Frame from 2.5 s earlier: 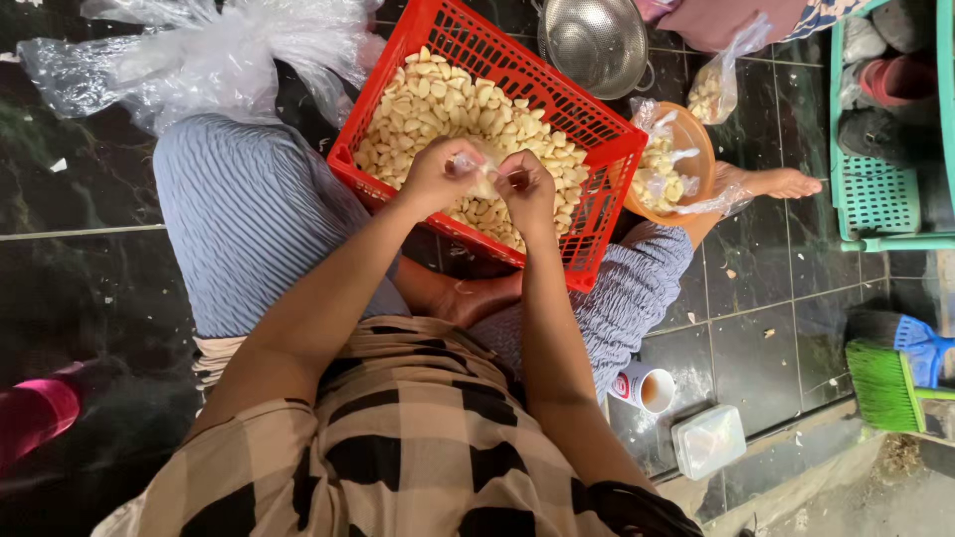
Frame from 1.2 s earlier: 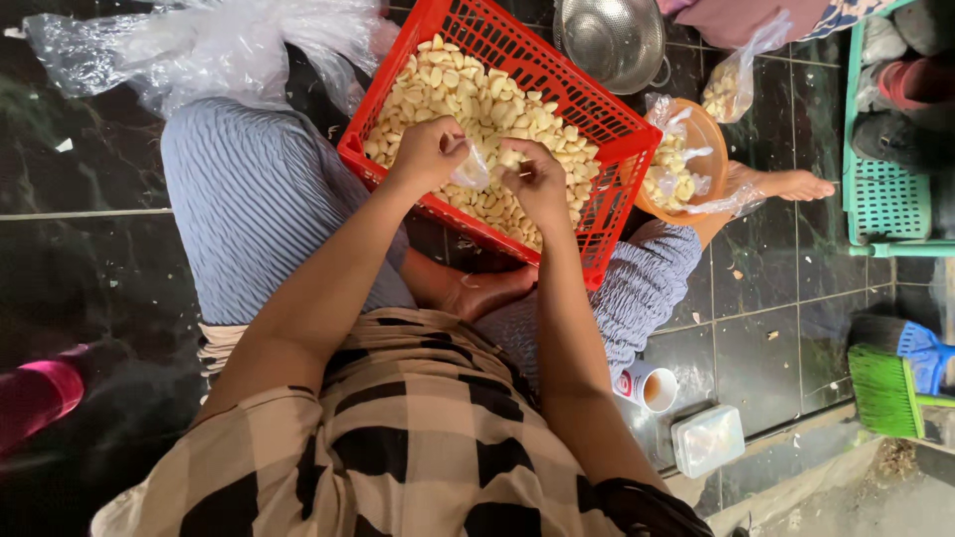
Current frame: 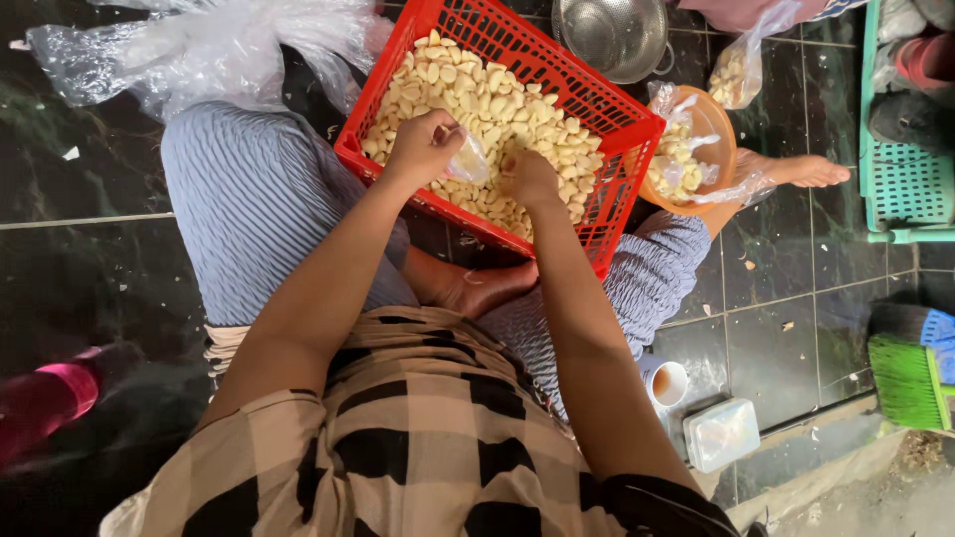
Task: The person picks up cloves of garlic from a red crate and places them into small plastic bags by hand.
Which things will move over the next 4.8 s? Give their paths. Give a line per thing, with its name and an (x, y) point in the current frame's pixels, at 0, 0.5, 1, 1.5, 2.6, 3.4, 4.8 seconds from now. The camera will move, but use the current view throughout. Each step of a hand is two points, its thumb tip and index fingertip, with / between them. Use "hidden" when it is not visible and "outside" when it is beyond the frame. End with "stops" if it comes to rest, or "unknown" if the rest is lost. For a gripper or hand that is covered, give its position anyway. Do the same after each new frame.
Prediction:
small clear plastic bag for garlic: (467, 158) (468, 159) (469, 156) (466, 145) (468, 152) (485, 162) (486, 164)
left hand: (463, 134)/(462, 134) (463, 136)/(462, 135) (464, 130)/(461, 139) (455, 119)/(454, 124) (456, 121)/(458, 122) (493, 169)/(493, 153) (488, 169)/(491, 158)
right hand: (501, 190)/(502, 172) (509, 156)/(513, 145) (502, 138)/(500, 134) (494, 192)/(489, 185) (473, 127)/(470, 119) (510, 121)/(512, 118) (476, 142)/(472, 123)

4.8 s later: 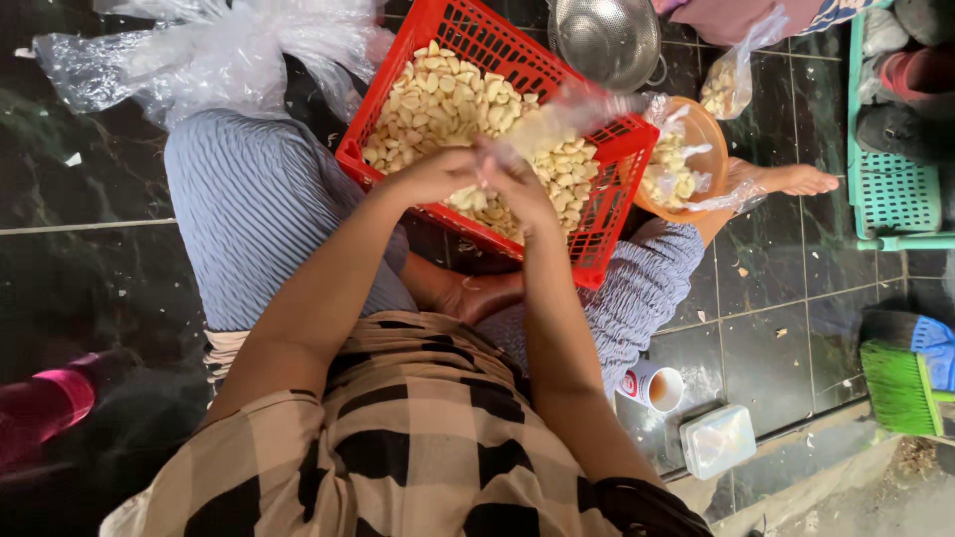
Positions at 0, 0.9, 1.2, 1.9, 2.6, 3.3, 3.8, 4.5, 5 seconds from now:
small clear plastic bag for garlic: (489, 172) (480, 119) (499, 186) (490, 154) (480, 153) (489, 187) (541, 198) (680, 162) (704, 168)
bundle of clear plastic bags: (224, 52) (224, 52) (224, 52) (224, 52) (224, 52) (224, 52) (224, 52) (241, 43) (323, 56)
left hand: (492, 176)/(494, 166) (485, 149)/(489, 158) (475, 193)/(480, 177) (471, 184)/(492, 169) (467, 171)/(478, 163) (472, 169)/(490, 155) (469, 144)/(483, 132) (280, 66)/outside (397, 120)/(383, 116)
right hand: (481, 150)/(476, 131) (516, 177)/(495, 161) (494, 168)/(502, 164) (490, 152)/(483, 155) (471, 180)/(477, 167) (496, 172)/(487, 161) (539, 165)/(537, 149) (691, 174)/(706, 166) (419, 175)/(436, 123)

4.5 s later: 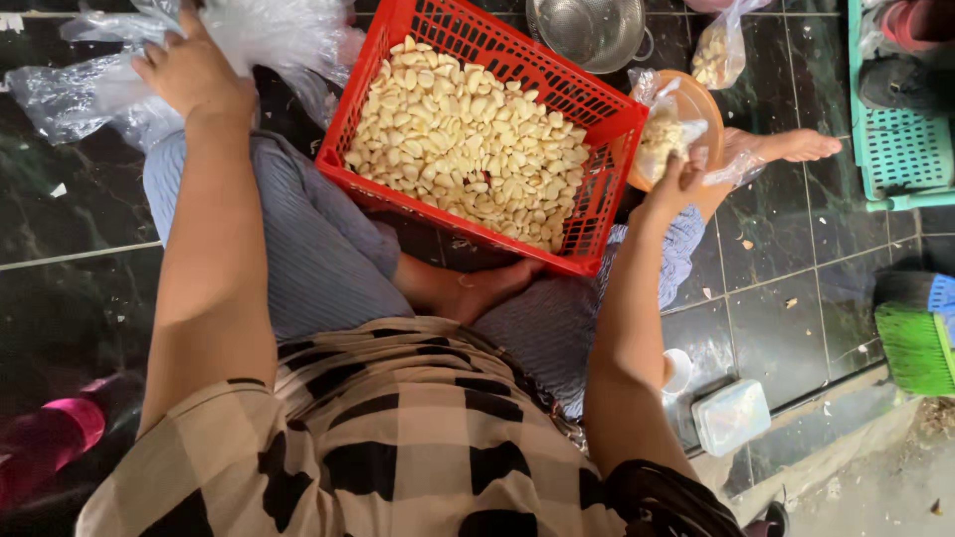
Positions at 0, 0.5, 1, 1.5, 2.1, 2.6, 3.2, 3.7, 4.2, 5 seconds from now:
small clear plastic bag for garlic: (661, 143) (675, 156) (675, 156) (675, 156) (675, 156) (675, 156) (664, 150) (510, 201) (493, 210) (614, 157)
bundle of clear plastic bags: (201, 63) (274, 72) (289, 68) (269, 38) (187, 44) (177, 51) stops
small clear plastic bag for garlic: hidden hidden (395, 137) (373, 157) (424, 200) (475, 163) (470, 173) (425, 157) (425, 157) (468, 179)
left hand: (246, 81)/(180, 9) (364, 128)/(348, 126) (373, 126)/(380, 121) (294, 87)/(316, 70) (311, 82)/(295, 52) (456, 180)/(455, 132) (456, 179)/(457, 147) (525, 199)/(526, 173) (499, 196)/(494, 182) (440, 146)/(441, 122)
right hand: (675, 154)/(690, 144) (389, 184)/(402, 129) (397, 167)/(405, 113) (423, 227)/(422, 232) (506, 235)/(501, 229) (680, 137)/(678, 135) (692, 123)/(684, 128) (534, 175)/(528, 181) (529, 178)/(523, 178) (676, 157)/(673, 172)

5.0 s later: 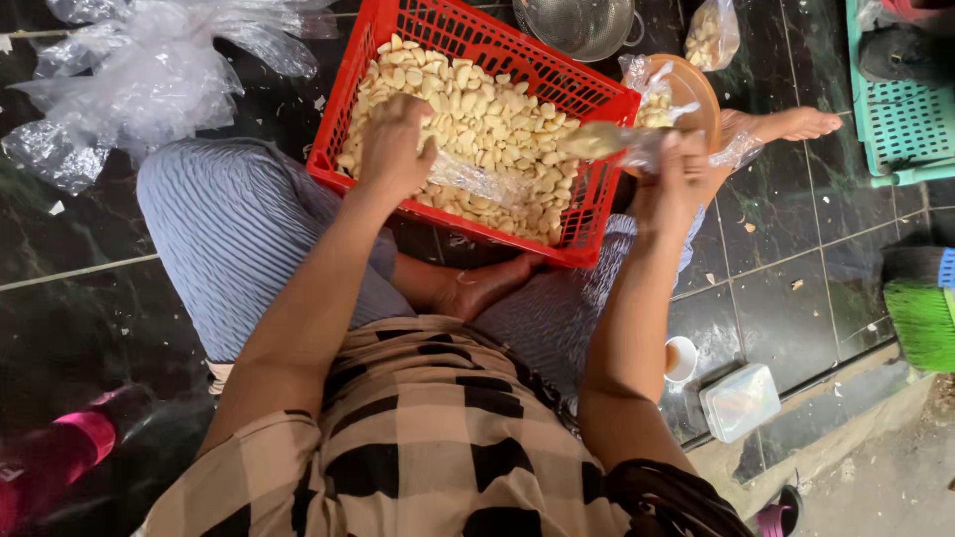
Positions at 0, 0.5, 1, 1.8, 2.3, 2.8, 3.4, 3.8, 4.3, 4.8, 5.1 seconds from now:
small clear plastic bag for garlic: (604, 142) (663, 150) stops
small clear plastic bag for garlic: (460, 173) (467, 161) (494, 168) (500, 181) (477, 176) (467, 163) (487, 177) (485, 170) (488, 170) (478, 174) (474, 172)
left hand: (430, 141)/(430, 116) (420, 150)/(411, 142) (478, 196)/(479, 181) (477, 212)/(489, 141) (462, 189)/(471, 174) (447, 160)/(450, 166) (480, 205)/(479, 201) (472, 189)/(471, 180) (479, 187)/(483, 176) (462, 173)/(468, 171) (457, 166)/(453, 139)
right hand: (670, 139)/(667, 154) (649, 146)/(691, 143) (475, 185)/(480, 181) (494, 161)/(491, 136) (477, 181)/(483, 184) (465, 192)/(474, 173) (498, 176)/(506, 168) (487, 187)/(495, 175) (496, 186)/(500, 176) (488, 184)/(493, 166) (496, 180)/(491, 180)

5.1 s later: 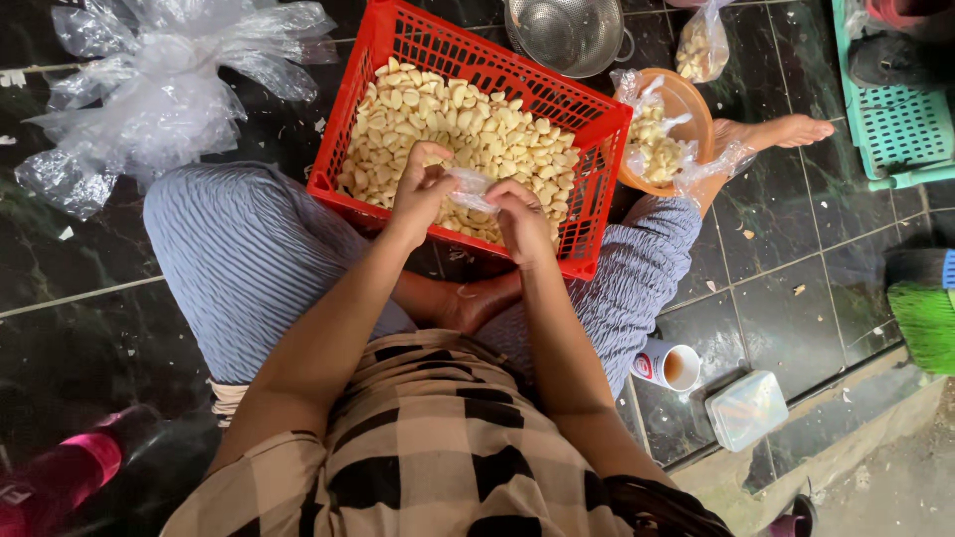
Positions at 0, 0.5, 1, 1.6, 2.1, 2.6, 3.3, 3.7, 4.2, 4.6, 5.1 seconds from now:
left hand: (454, 183)/(449, 157) (471, 208)/(467, 208) (459, 201)/(459, 196) (449, 205)/(465, 202) (460, 208)/(473, 215) (451, 206)/(466, 208) (457, 206)/(470, 212) (461, 205)/(473, 211) (464, 201)/(478, 205) (452, 200)/(451, 191) (458, 208)/(463, 205)
right hand: (492, 194)/(488, 195) (483, 206)/(492, 194) (512, 198)/(525, 165) (519, 184)/(512, 172) (475, 184)/(464, 160) (491, 204)/(499, 182) (495, 194)/(493, 168) (482, 183)/(472, 156) (490, 172)/(489, 176) (486, 178)/(492, 175) (472, 180)/(461, 157)

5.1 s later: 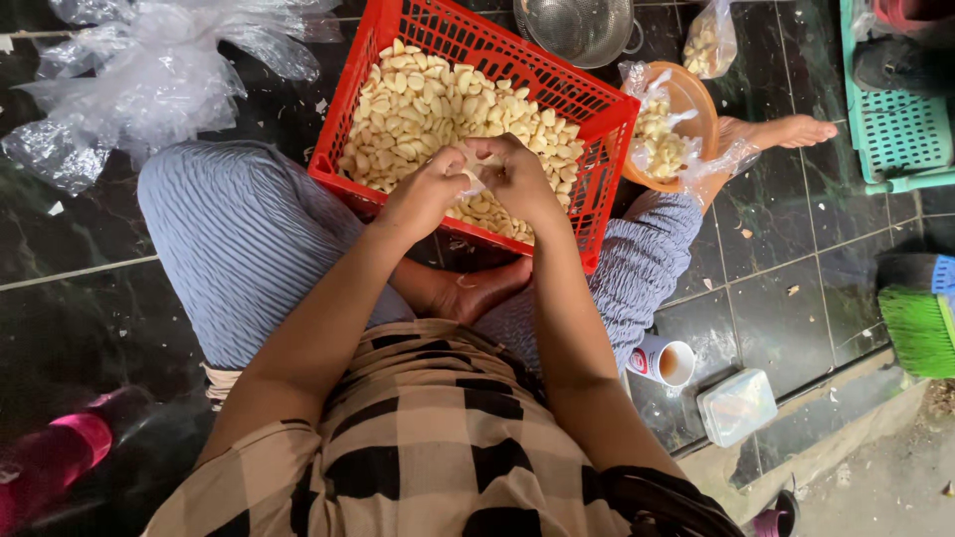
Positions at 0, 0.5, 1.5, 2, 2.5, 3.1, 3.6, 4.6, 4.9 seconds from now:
small clear plastic bag for garlic: (472, 175) (469, 173) (452, 159) (456, 173) (454, 169) (465, 151) (485, 158) (501, 157) (514, 156)
left hand: (460, 196)/(466, 194) (459, 190)/(465, 190) (449, 187)/(444, 189) (442, 196)/(447, 195) (440, 199)/(450, 195) (448, 154)/(456, 156) (467, 173)/(472, 160) (464, 159)/(467, 151) (466, 163)/(456, 144)
right hand: (476, 168)/(466, 145) (495, 151)/(478, 136) (503, 174)/(499, 153) (462, 174)/(449, 151) (488, 146)/(480, 132) (492, 154)/(496, 158) (567, 112)/(560, 114) (557, 120)/(564, 111) (642, 117)/(648, 101)

